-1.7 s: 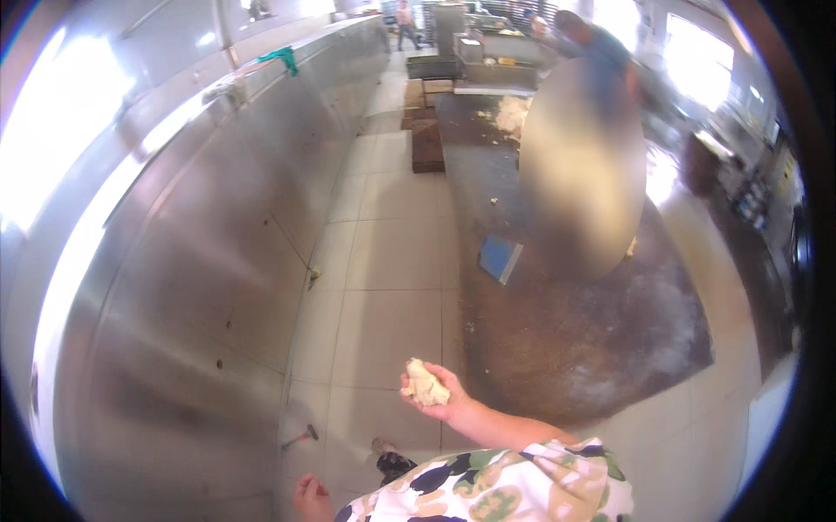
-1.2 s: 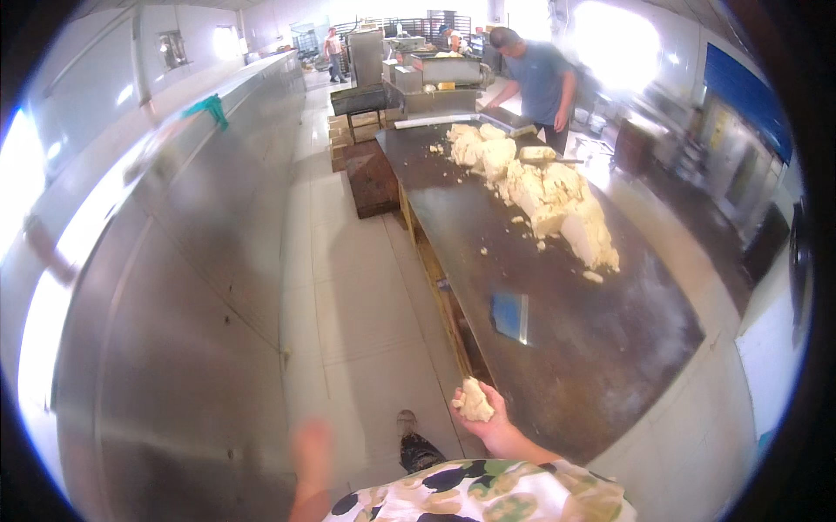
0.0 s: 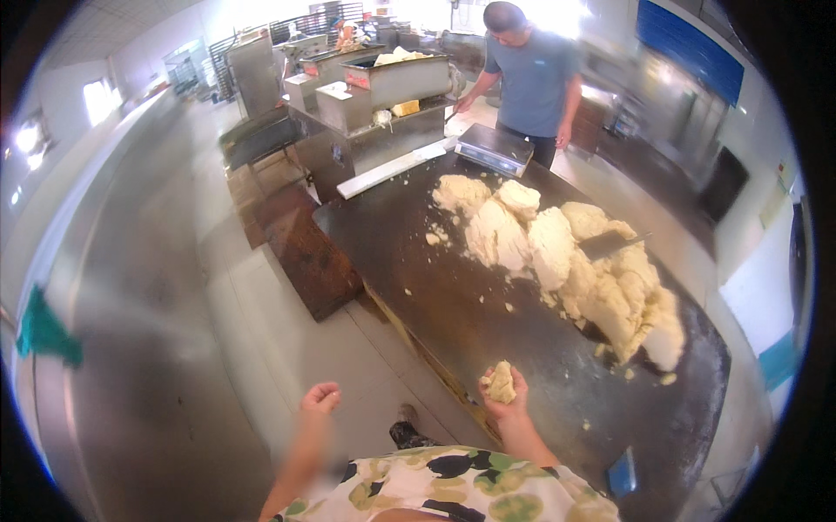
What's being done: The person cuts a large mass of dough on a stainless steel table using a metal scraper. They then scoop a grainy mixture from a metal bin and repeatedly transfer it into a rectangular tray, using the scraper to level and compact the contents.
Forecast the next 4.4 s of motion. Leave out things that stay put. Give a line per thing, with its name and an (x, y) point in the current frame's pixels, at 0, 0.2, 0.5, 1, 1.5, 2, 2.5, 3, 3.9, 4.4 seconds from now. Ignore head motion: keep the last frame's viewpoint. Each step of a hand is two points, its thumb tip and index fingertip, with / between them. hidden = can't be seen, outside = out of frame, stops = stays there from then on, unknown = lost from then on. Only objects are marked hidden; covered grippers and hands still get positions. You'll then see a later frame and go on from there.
small piece of dough: (499, 382) (466, 315) (420, 230) (434, 154) hidden hidden hidden hidden hidden hidden
large lump of yellow dough: (460, 194) (460, 194) (460, 194) (460, 194) (460, 194) (434, 193) (429, 219) (421, 213) (351, 46) (338, 46)
left hand: (337, 394)/(336, 388) (317, 334)/(317, 330) (285, 281)/(286, 280) (301, 208)/(303, 208) (341, 188)/(343, 188) (395, 163)/(399, 165) (412, 184)/(420, 183) (399, 184)/(398, 186) (315, 45)/(315, 47) (254, 111)/(257, 113)
right hand: (514, 367)/(502, 364) (479, 299)/(469, 296) (432, 218)/(425, 219) (429, 155)/(438, 148) (447, 148)/(458, 150) (435, 165)/(445, 164) (449, 201)/(451, 205) (440, 196)/(439, 199) (357, 27)/(366, 24) (339, 49)/(345, 39)

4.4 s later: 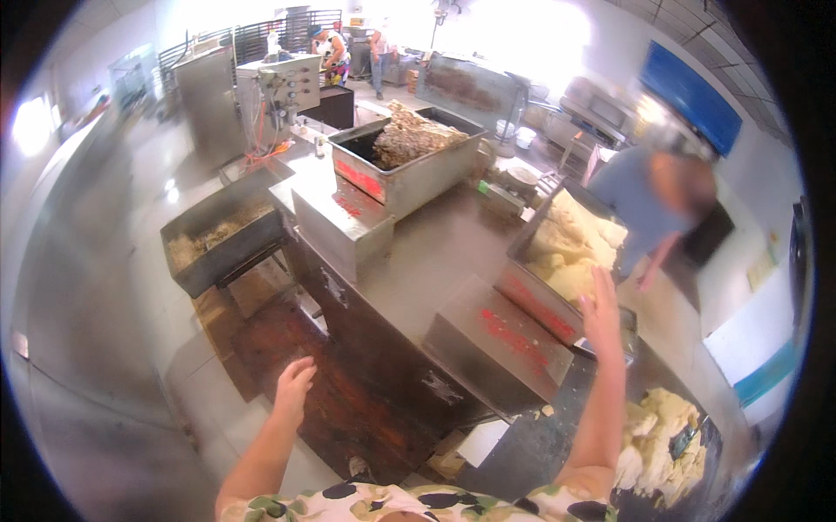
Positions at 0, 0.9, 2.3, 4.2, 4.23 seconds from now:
rectangular metal scoop tray: hidden (182, 203) (187, 217) (188, 121) (192, 117)
left hand: (311, 369)/(311, 359) (213, 274)/(217, 272) (194, 250)/(193, 256) (169, 160)/(176, 157) (172, 155)/(179, 151)
right hand: (585, 296)/(596, 268) (355, 199)/(353, 181) (238, 214)/(240, 220) (224, 133)/(223, 137) (228, 128)/(228, 133)

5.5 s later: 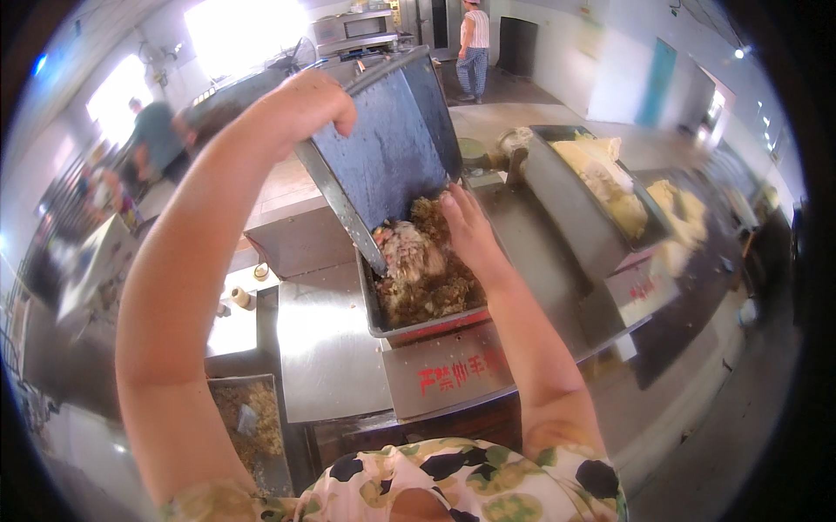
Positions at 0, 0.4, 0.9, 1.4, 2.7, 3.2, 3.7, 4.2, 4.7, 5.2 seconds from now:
rectangular metal scoop tray: (385, 157) (341, 137) (254, 316) outside outside outside outside (249, 499) (245, 473) (248, 471)
metal dough scraper: (247, 419) (247, 419) (247, 419) (247, 419) (247, 425) (236, 409) (207, 387) (211, 385) (208, 391) (221, 413)
left hand: (345, 132)/(345, 111) (247, 148)/(251, 130) (206, 404)/(205, 396) outside outside outside outside (265, 517)/(262, 518) (257, 492)/(253, 491) (259, 489)/(255, 491)
right hand: (447, 199)/(454, 184) (445, 205)/(446, 192) (472, 228)/(460, 210) (250, 398)/(238, 380) (227, 426)/(232, 419) (227, 414)/(218, 409) (207, 394)/(203, 388) (212, 394)/(208, 385) (208, 398)/(205, 392) (223, 426)/(219, 420)

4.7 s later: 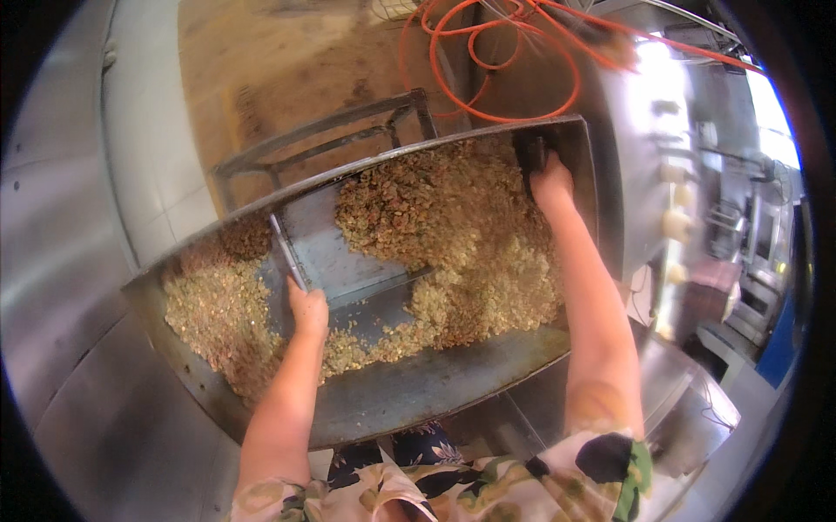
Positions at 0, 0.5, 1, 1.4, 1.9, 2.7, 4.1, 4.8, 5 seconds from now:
rectangular metal scoop tray: (342, 239) (350, 239) (379, 256) stops
metal dough scraper: (530, 151) (480, 172) (448, 204) (227, 370) (176, 335) (168, 301) (236, 277) (259, 279) (287, 363)
left hand: (315, 291)/(302, 264) (319, 287)/(302, 263) (360, 312)/(342, 286) (272, 418)/(269, 400) (257, 441)/(255, 437) stops
right hand: (533, 173)/(537, 154) (465, 198)/(469, 175) (455, 232)/(463, 201) (258, 357)/(231, 355) (177, 321)/(171, 319) (186, 298)/(176, 292) (247, 279)/(237, 265) (281, 277)/(276, 268) (309, 361)/(302, 356)

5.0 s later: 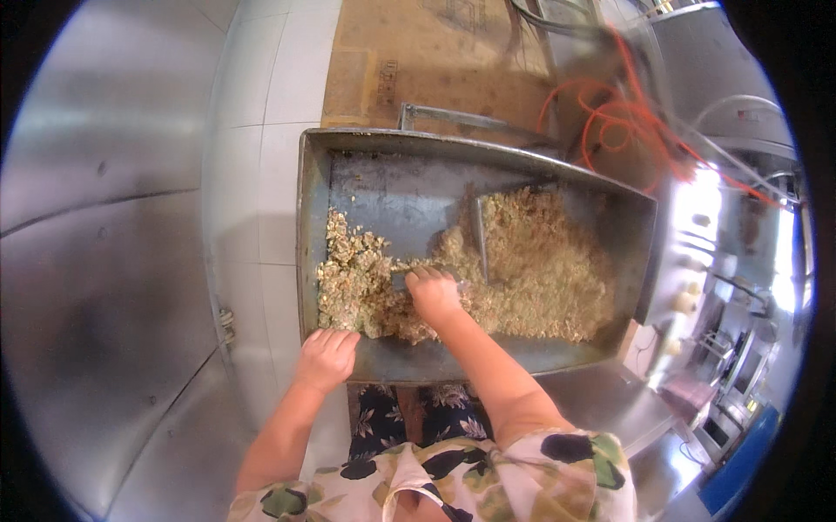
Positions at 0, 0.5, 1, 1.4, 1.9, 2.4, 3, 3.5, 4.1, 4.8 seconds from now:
rectangular metal scoop tray: (522, 232) (522, 232) (522, 232) (522, 232) (522, 232) (521, 225) (490, 224) (486, 236) stops
metal dough scraper: (408, 279) (380, 257) (370, 271) (452, 327) (537, 315) (542, 308) (554, 308) (552, 320) (549, 336) (549, 336)
left hand: (348, 345)/(352, 337) (345, 346)/(350, 337) (344, 341)/(348, 334) (392, 311)/(392, 301) (478, 260)/(465, 239) (481, 234)/(468, 235) (405, 231)/(405, 219) (410, 287)/(412, 274) (516, 377)/(517, 367) (517, 376)/(518, 366)
right hand: (418, 289)/(414, 282) (403, 255)/(394, 250) (378, 286)/(373, 273) (474, 330)/(464, 319) (541, 323)/(543, 308) (549, 316)/(560, 308) (573, 314)/(576, 306) (651, 422)/(661, 410) outside outside

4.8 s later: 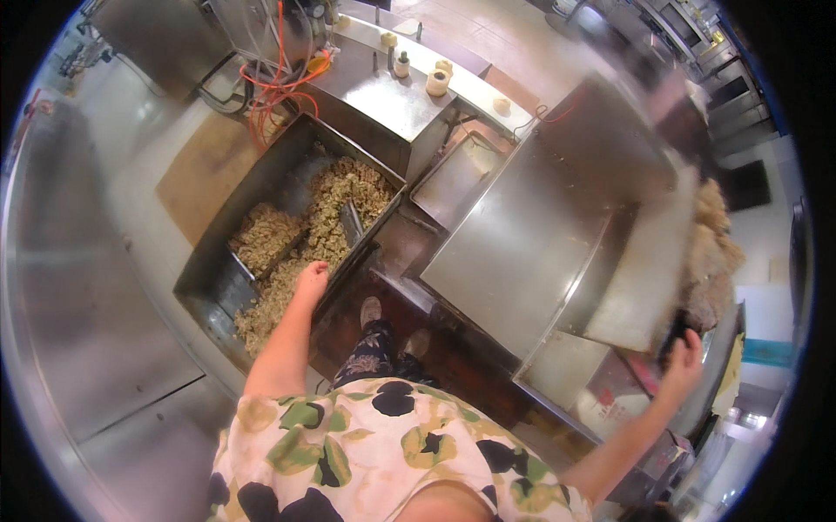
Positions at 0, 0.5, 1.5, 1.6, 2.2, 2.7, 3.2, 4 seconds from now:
metal dough scraper: (351, 223) (354, 226) (404, 163) (489, 155) (709, 375) (763, 216) (724, 197) (736, 231)
left hand: (323, 273)/(325, 267) (351, 222)/(362, 210) (389, 158)/(395, 154) (472, 144)/(477, 142) (717, 367)/(714, 350) (753, 234)/(749, 210) (715, 200)/(711, 186) (727, 222)/(731, 213)
right hand: (682, 341)/(688, 330) (684, 355)/(688, 348) (672, 332)/(673, 325) (670, 333)/(676, 323) (692, 396)/(717, 371) (679, 382)/(683, 375) (681, 374)/(687, 370) (681, 371)/(689, 367)

